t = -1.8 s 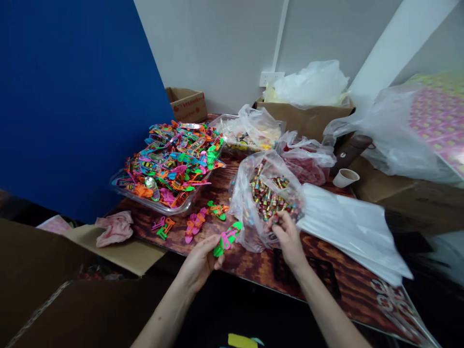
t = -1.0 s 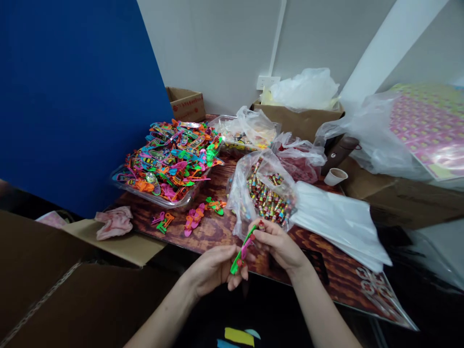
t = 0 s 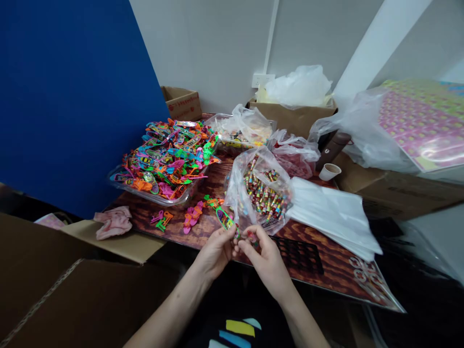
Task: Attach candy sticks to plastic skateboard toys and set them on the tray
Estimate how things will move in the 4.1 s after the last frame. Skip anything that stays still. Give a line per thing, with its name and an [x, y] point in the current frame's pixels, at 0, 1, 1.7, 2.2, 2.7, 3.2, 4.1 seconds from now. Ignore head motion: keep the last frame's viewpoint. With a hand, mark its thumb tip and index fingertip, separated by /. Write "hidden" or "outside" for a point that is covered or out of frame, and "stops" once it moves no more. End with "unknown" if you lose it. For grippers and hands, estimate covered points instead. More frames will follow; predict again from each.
green skateboard toy with pink clip: [228, 223] [228, 221] [242, 226] [255, 224] [253, 228] [250, 219] [285, 222]
wrapped candy stick: [248, 239] [252, 243] [257, 250] [257, 249] [256, 254] [258, 254] [277, 234]
left hand: [237, 226]/[238, 237] [245, 229]/[242, 241] [255, 233]/[248, 247] [260, 236]/[251, 244] [261, 240]/[253, 251] [262, 238]/[253, 252] [268, 261]/[275, 248]
right hand: [242, 241]/[243, 239] [250, 247]/[247, 252] [259, 251]/[255, 266] [260, 253]/[254, 264] [257, 255]/[252, 264] [256, 255]/[254, 264] [271, 232]/[273, 235]

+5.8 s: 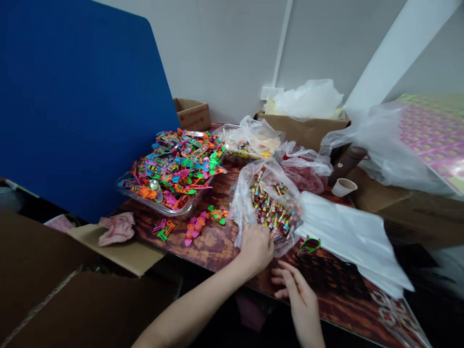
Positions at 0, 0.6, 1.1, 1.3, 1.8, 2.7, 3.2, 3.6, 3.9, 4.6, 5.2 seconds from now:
green skateboard toy with orange clip: [217, 215] [217, 215] [214, 208] [214, 217] [242, 239] [240, 248] [233, 260] [238, 265] [239, 267] stops
wrapped candy stick: [271, 238] [298, 278] [303, 284] [302, 283] [262, 256] [261, 271] [254, 286] [263, 285] [267, 281] [261, 280] [262, 286]
left hand: [271, 238]/[269, 237] [213, 224]/[225, 212] [216, 208]/[220, 202] [218, 212]/[221, 210] [246, 243]/[247, 240] [249, 260]/[250, 247] [243, 259]/[246, 244] [250, 265]/[252, 252] [249, 266]/[252, 255] [252, 270]/[253, 262] [247, 266]/[252, 260]
right hand: [285, 272]/[279, 262] [295, 280]/[295, 276] [302, 287]/[303, 283] [293, 282]/[293, 277] [252, 251]/[255, 260] [254, 266]/[249, 261] [257, 280]/[244, 273] [261, 280]/[255, 262] [256, 277]/[252, 265] [254, 281]/[249, 275] [251, 283]/[250, 276]

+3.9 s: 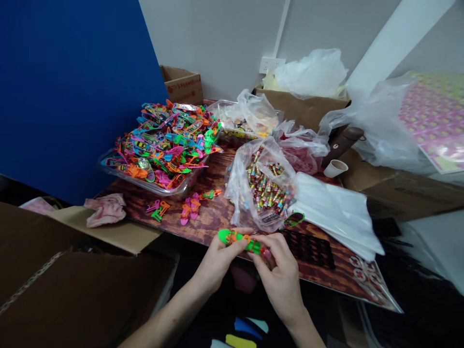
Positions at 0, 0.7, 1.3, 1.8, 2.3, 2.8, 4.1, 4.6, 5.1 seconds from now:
green skateboard toy with orange clip: [240, 242] [238, 242] [238, 243] [240, 234] [241, 233] [240, 232] [243, 237] [250, 229] [241, 217]
wrapped candy stick: [266, 253] [260, 253] [262, 258] [262, 256] [262, 254] [261, 254] [258, 253] [265, 243] [263, 236]
left hand: [249, 241]/[252, 230] [253, 244]/[252, 237] [248, 241]/[252, 235] [251, 234]/[253, 229] [252, 233]/[253, 229] [254, 233]/[255, 231] [255, 235]/[256, 230] [260, 245]/[264, 235] [251, 220]/[250, 231]
right hand: [255, 250]/[252, 240] [253, 254]/[248, 249] [250, 255]/[250, 249] [255, 249]/[253, 239] [257, 250]/[253, 240] [256, 250]/[251, 241] [255, 249]/[250, 241] [260, 240]/[252, 240] [260, 239]/[255, 238]

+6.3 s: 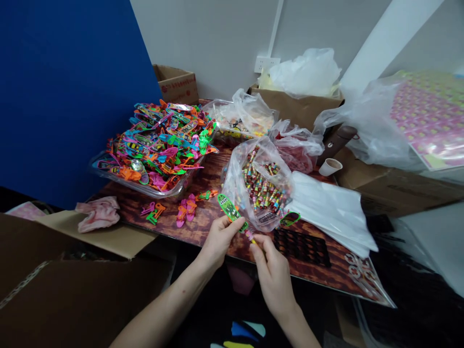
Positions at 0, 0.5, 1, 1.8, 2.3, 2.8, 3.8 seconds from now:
green skateboard toy with orange clip: [233, 213] [241, 216] [253, 219] [361, 231] [306, 221] stops
wrapped candy stick: [252, 239] [257, 252] [281, 251] [317, 249] [291, 230] [289, 230] hidden
left hand: [247, 220]/[239, 233] [255, 226]/[245, 240] [266, 231]/[256, 242] [272, 238]/[270, 224] [279, 252]/[283, 244] [278, 232]/[280, 221] [290, 226]/[286, 227]
right hand: [252, 244]/[248, 240] [259, 244]/[249, 254] unknown

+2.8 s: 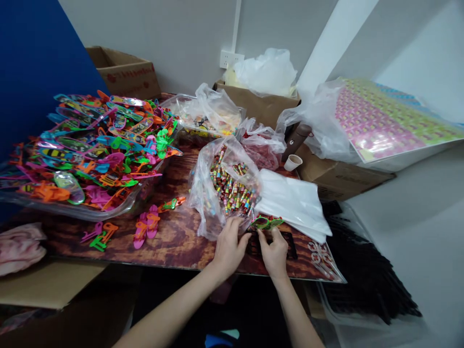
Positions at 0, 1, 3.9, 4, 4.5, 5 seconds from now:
green skateboard toy with orange clip: [270, 223] [270, 222] [283, 217] stops
orange skateboard toy with green clip: [173, 204] [173, 204] [173, 204] [173, 204] [184, 199] [209, 226]
wrapped candy stick: hidden hidden hidden hidden [228, 195] [234, 211]
left hand: [248, 235]/[250, 224] [259, 227]/[256, 228] [165, 260]/[172, 251] [165, 249]/[174, 238] [172, 206]/[181, 199] [203, 229]/[216, 225]
right hand: [260, 230]/[263, 235] [263, 229]/[259, 227] [230, 223]/[226, 216] [227, 216]/[226, 208] [224, 206]/[226, 201] unknown

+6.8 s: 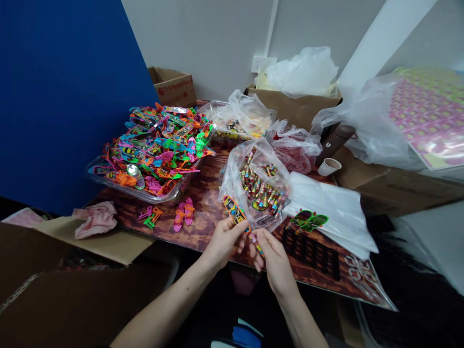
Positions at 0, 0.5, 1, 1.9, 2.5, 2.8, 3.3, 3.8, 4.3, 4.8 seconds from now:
orange skateboard toy with green clip: [237, 214] [249, 211] [257, 213] [335, 231] [347, 230] [329, 233] [326, 230] [328, 227] stops
wrapped candy stick: [257, 246] [261, 238] [264, 243] [315, 238] [320, 235] [311, 237] stops
pair of pink skateboard toys: [183, 214] [183, 214] [183, 214] [183, 214] [183, 214] [183, 214] [183, 214] [183, 214] [194, 207] [217, 212]
left hand: [250, 220]/[246, 231] [263, 222]/[256, 231] [271, 228]/[263, 237] [297, 291]/[297, 253] [292, 285]/[298, 252] [286, 277]/[297, 251] [285, 275]/[295, 251] [252, 252]/[258, 239] [206, 219]/[201, 205] [218, 222]/[218, 219]
right hand: [257, 233]/[250, 240] [263, 239]/[256, 249] [265, 247]/[258, 257] [313, 237]/[313, 237] [316, 234]/[313, 236] [310, 235]/[310, 236] [310, 235]/[309, 234] [328, 247]/[333, 242] [258, 206]/[259, 196] [262, 213]/[253, 203]

